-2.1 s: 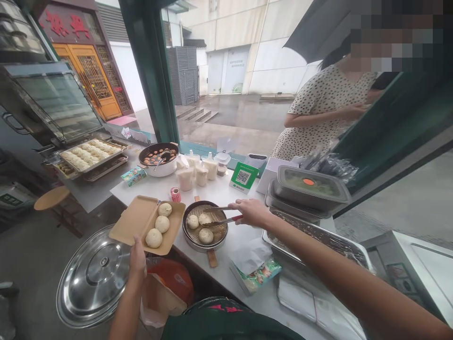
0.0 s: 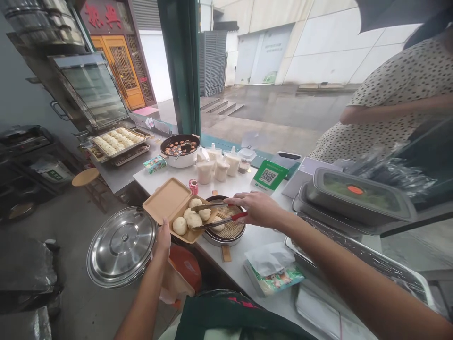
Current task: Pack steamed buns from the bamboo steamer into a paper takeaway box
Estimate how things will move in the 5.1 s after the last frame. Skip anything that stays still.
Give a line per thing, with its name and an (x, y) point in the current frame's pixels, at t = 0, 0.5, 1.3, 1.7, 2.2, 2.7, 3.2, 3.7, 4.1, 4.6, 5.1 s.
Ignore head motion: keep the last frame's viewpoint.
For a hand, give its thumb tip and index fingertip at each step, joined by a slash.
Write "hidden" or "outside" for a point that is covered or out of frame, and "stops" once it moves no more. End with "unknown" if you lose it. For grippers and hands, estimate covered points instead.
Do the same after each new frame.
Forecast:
brown paper takeaway box: (180, 211) (171, 212) (173, 209) (175, 209) (185, 209) (193, 209) (189, 210) (168, 208) (184, 200) (241, 210) (268, 228)
red-handled metal tongs: (219, 213) (238, 220) (250, 216) (246, 214) (221, 223) (225, 218) (223, 211) (231, 203) (233, 216) (233, 218) (232, 220)
white steamed bun: (180, 226) (171, 225) (174, 223) (176, 223) (184, 222) (192, 224) (188, 224) (171, 221) (185, 213) (236, 224) (263, 245)
white steamed bun: (188, 214) (179, 214) (182, 212) (184, 211) (193, 212) (201, 213) (197, 213) (179, 208) (194, 200) (243, 212) (266, 222)
white steamed bun: (195, 204) (183, 203) (186, 200) (188, 200) (199, 202) (209, 203) (203, 206) (183, 198) (198, 190) (248, 201) (267, 205)
white steamed bun: (195, 220) (185, 221) (188, 219) (190, 219) (201, 221) (209, 222) (205, 220) (186, 214) (201, 207) (250, 221) (283, 236)
white steamed bun: (205, 212) (192, 207) (195, 206) (197, 205) (208, 208) (218, 214) (212, 211) (192, 203) (208, 195) (259, 210) (287, 216)
white steamed bun: (219, 225) (219, 225) (224, 208) (218, 205) (195, 226) (203, 229) (199, 226) (182, 221) (197, 216) (265, 237) (312, 264)
round perforated steamer liner: (228, 225) (228, 225) (229, 212) (227, 224) stops
left hand: (164, 217)/(173, 217) (156, 220)/(164, 219) (158, 217)/(166, 216) (160, 216)/(168, 216) (171, 215)/(180, 216) (178, 215)/(187, 217) (175, 215)/(182, 215) (156, 217)/(163, 218) (170, 208)/(178, 209) (229, 227)/(225, 208) (241, 213)/(248, 214)
right hand: (236, 220)/(225, 202) (255, 230)/(245, 212) (267, 226)/(261, 210) (264, 225)/(258, 209) (237, 223)/(224, 210) (245, 221)/(228, 204) (243, 213)/(226, 194) (237, 217)/(242, 201) (233, 221)/(235, 208) (273, 236)/(264, 221) (321, 252)/(301, 230)

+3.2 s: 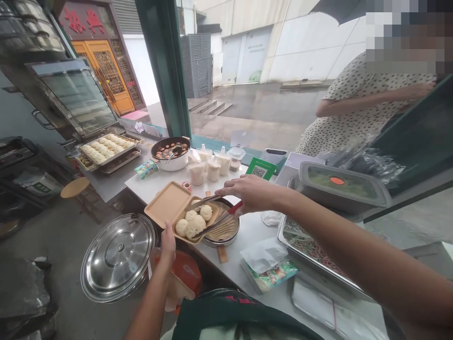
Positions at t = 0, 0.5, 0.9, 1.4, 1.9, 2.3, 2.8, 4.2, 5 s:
brown paper takeaway box: (183, 213) (162, 213) (177, 204) (232, 210) (259, 226) (256, 234) (256, 235) (248, 233) (253, 234)
red-handled metal tongs: (214, 212) (224, 203) (225, 216) (225, 218) (225, 221) (224, 223) (224, 223) hidden hidden
white steamed bun: (182, 228) (165, 226) (178, 217) (228, 224) (255, 243) hidden hidden hidden hidden
white steamed bun: (190, 216) (173, 213) (186, 203) (234, 211) (257, 220) hidden hidden hidden hidden
white steamed bun: (196, 208) (176, 201) (190, 192) (238, 200) (256, 203) hidden hidden hidden hidden
white steamed bun: (200, 222) (181, 217) (195, 209) (244, 221) (274, 232) hidden hidden hidden hidden
white steamed bun: (206, 212) (186, 206) (200, 197) (249, 209) (276, 212) hidden hidden hidden hidden
white steamed bun: (193, 230) (176, 226) (190, 219) (250, 234) (288, 254) hidden hidden hidden hidden
left hand: (168, 220)/(176, 219) (149, 224)/(157, 224) (162, 214)/(171, 214) (220, 228)/(217, 209) (232, 213)/(240, 213) (254, 235)/(243, 220) (257, 241)/(241, 223) (253, 243)/(234, 224) (256, 242)/(237, 226)
right hand: (233, 213)/(216, 195) (230, 217)/(233, 200) (226, 221)/(228, 208) (263, 234)/(255, 219) (309, 245)/(289, 225) (313, 242)/(289, 229) (287, 239)/(286, 219) (280, 239)/(273, 224) (290, 239)/(283, 228)

